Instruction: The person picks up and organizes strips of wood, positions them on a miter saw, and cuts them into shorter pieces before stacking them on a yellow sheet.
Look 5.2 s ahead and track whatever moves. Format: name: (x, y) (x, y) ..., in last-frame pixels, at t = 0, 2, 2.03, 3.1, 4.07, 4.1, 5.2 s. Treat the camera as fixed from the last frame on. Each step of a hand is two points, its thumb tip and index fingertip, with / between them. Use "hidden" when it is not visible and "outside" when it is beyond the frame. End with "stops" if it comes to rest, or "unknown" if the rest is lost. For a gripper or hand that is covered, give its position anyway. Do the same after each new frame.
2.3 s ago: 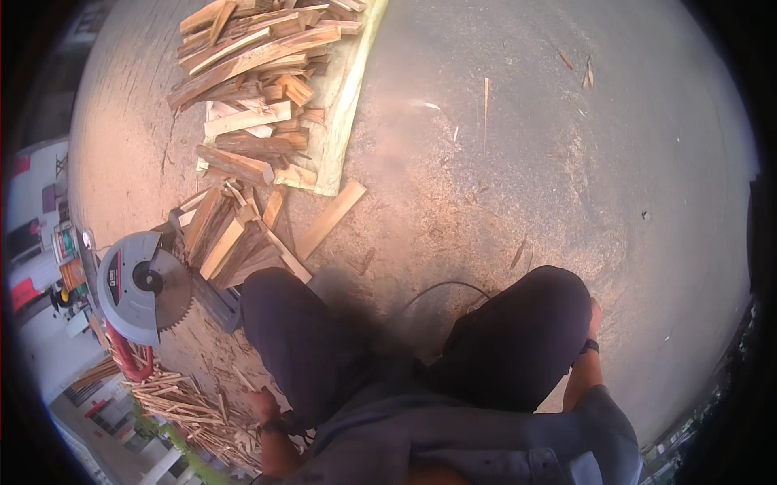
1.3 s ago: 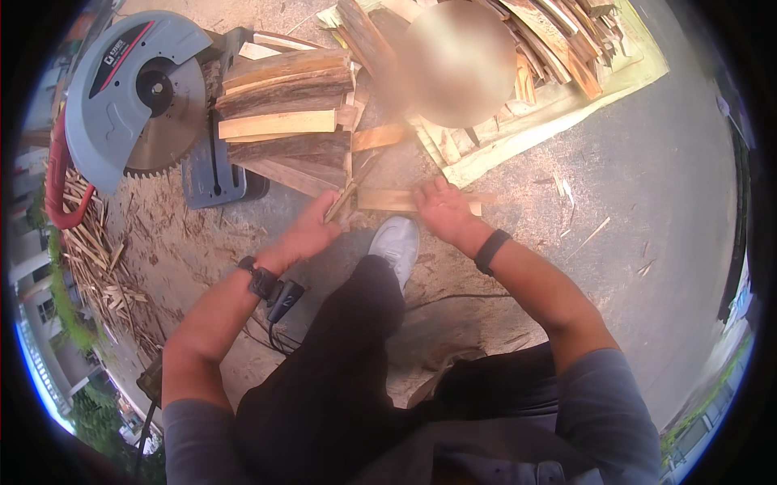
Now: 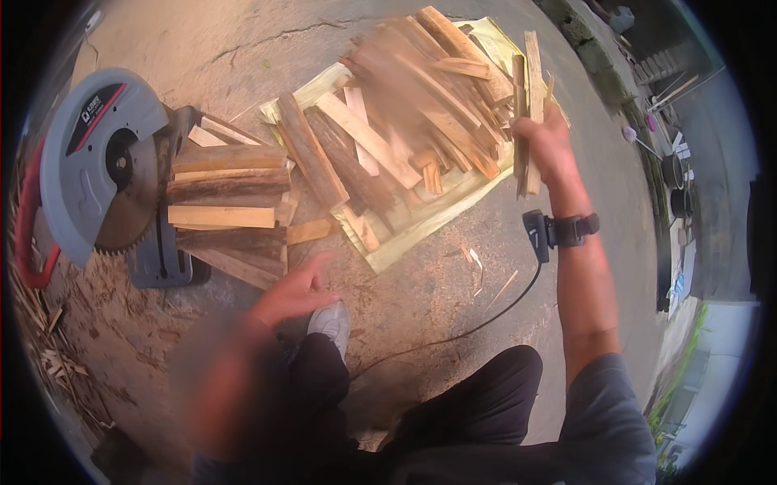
short tan wood plank: (533, 112) (447, 40) (447, 40) (447, 40) hidden hidden hidden
large bundle of cut wood pieces: (231, 209) (239, 199) (238, 199) (261, 210) (493, 43) (488, 50) (459, 73)
left hand: (337, 300)/(330, 258) (237, 263)/(223, 268) (236, 262)/(223, 264) (228, 256)/(247, 243) (463, 29)/(420, 28) (461, 38)/(413, 30) (435, 96)/(423, 76)
right hand: (516, 118)/(523, 105) (260, 151)/(273, 130) (254, 155)/(267, 134) (278, 214)/(291, 175) (503, 24)/(491, 19) (496, 31)/(488, 22) (493, 158)/(488, 172)

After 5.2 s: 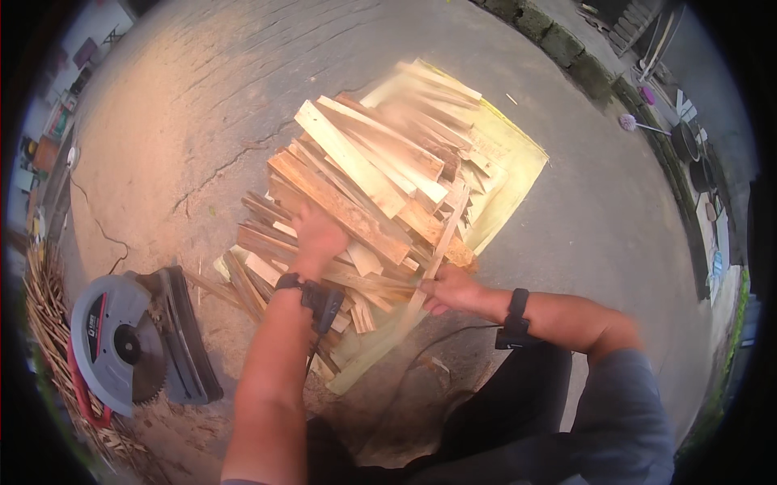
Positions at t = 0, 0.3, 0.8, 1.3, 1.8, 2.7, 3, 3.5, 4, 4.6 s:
large bundle of cut wood pieces: (364, 182) (374, 178) (341, 210) stops
thin pale wood slat: (439, 252) (470, 225) (381, 114) hidden hidden hidden hidden hidden hidden hidden
short dark wood slat: hidden hidden hidden (289, 392) (300, 374) (286, 378) (263, 389) (255, 358) (326, 158) (322, 168)
pale plank with brown end: (388, 200) (388, 200) (388, 200) (422, 168) (417, 180) (377, 161) (377, 161) hidden hidden hidden
speckled square wood stick: (212, 291) (212, 291) (212, 291) (212, 291) (212, 291) (212, 291) (212, 291) (212, 291) (224, 286) (248, 308)
left hand: (345, 222)/(332, 196) (331, 219)/(324, 192) (277, 226)/(267, 193) (272, 403)/(263, 391) (298, 403)/(283, 393) (276, 412)/(265, 409) (251, 419)/(240, 415) (246, 372)/(224, 366) (238, 287)/(229, 295) (273, 324)/(272, 310)
right hand: (415, 282)/(422, 287) (462, 251)/(462, 255) (409, 136)/(409, 120) (473, 238)/(482, 208) (446, 246)/(456, 224) (444, 100)/(453, 95) (345, 261)/(345, 253) (320, 369)/(293, 347) (380, 216)/(383, 176) (279, 339)/(292, 312)

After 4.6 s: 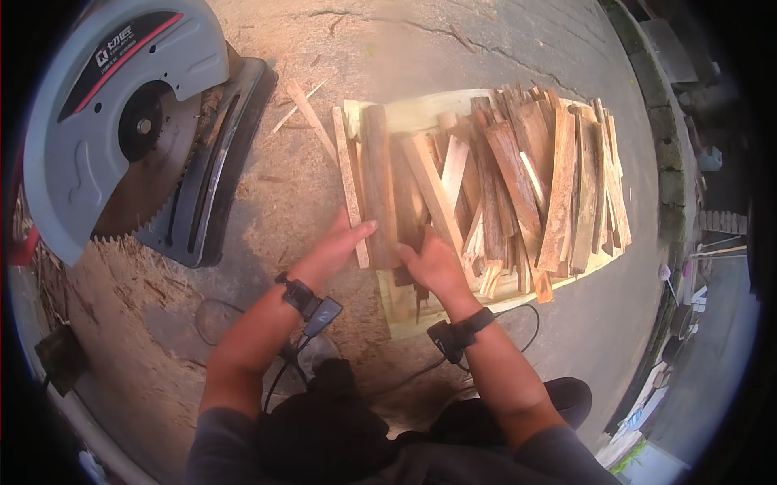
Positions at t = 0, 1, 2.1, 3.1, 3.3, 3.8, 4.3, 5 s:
speckled square wood stick: (350, 184) (583, 138) (602, 169) stops
small bunch of bark-covered planks: (386, 188) (622, 160) (616, 171) stops
narrow light wood stick: (312, 121) (312, 121) (306, 120) (360, 196) (361, 193) (547, 136) (505, 132) (495, 143)
wide pale wood plank: hidden hidden (378, 229) (365, 221) (385, 236) (565, 191) stops
left hand: (371, 223)/(367, 204) (597, 226)/(591, 167) (337, 155)/(313, 145) (381, 234)/(360, 216) (394, 241)/(380, 221) (574, 199)/(536, 163) (528, 169)/(497, 157) (513, 157)/(525, 141)
right hand: (395, 253)/(417, 229) (592, 260)/(623, 200) (618, 290)/(627, 266) (493, 354)/(496, 325) (510, 353)/(514, 324) (504, 361)/(499, 341) (504, 354)/(502, 349) (489, 343)/(480, 337)

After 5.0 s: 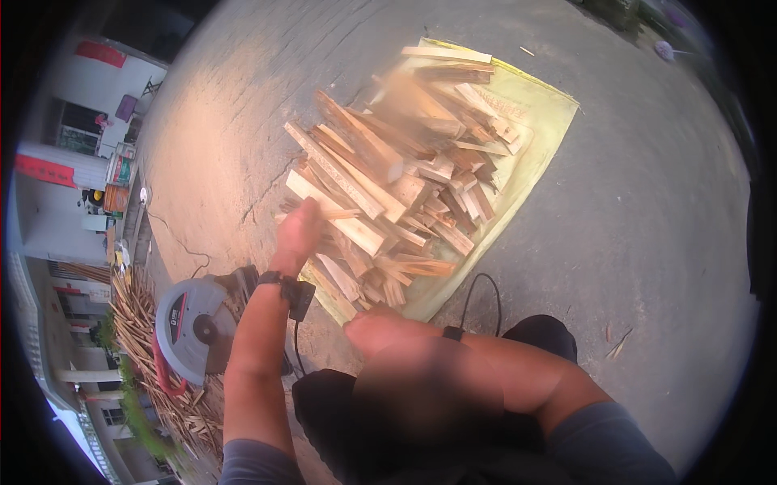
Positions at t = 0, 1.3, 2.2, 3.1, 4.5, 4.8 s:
left hand: (318, 221)/(313, 207) outside (276, 439)/(272, 412) outside outside outside
right hand: (369, 342)/(363, 340) (351, 323)/(343, 322) (345, 355)/(338, 334) outside (274, 396)/(282, 383) (281, 479)/(302, 462)

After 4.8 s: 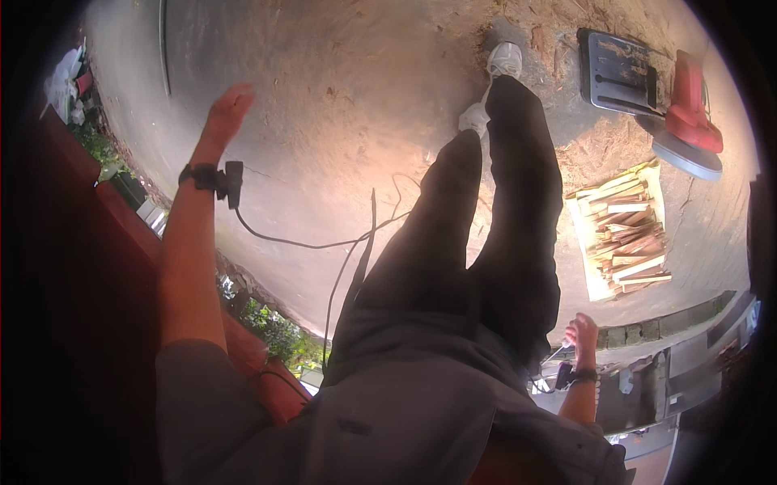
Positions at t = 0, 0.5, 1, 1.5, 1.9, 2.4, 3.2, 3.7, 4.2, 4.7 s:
left hand: (248, 98)/(248, 92) (209, 39)/(214, 30) (223, 74)/(225, 56) (393, 196)/(393, 174) (365, 77)/(351, 82) (256, 20)/(259, 30) unknown
right hand: (572, 318)/(573, 311) (595, 321)/(594, 314) (600, 299)/(598, 292) (586, 252)/(579, 250) (581, 159)/(584, 174) outside unknown

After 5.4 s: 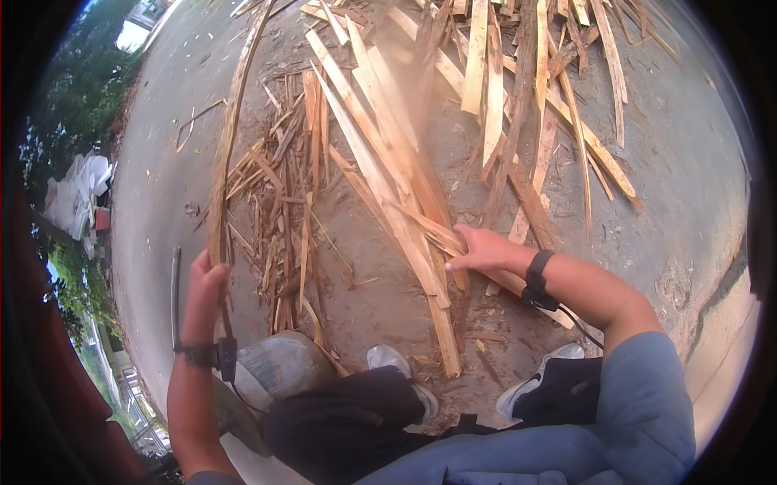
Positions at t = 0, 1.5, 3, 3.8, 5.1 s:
long bark-faced wood strip: (228, 139) (371, 203) (340, 208) (358, 222) (372, 255)
long pointed wood strip: (480, 257) (409, 220) (376, 199) (387, 233) hidden
long wood strip with dark back: (395, 139) (395, 139) (395, 139) (419, 177) (364, 213)
left hand: (225, 270)/(226, 263) (416, 252)/(421, 247) (380, 250)/(385, 243) (391, 263)/(388, 251) (396, 268)/(406, 262)
right hand: (448, 261)/(456, 226) (419, 269)/(427, 256) (415, 267)/(402, 231) (436, 219)/(446, 192) (401, 301)/(400, 268)

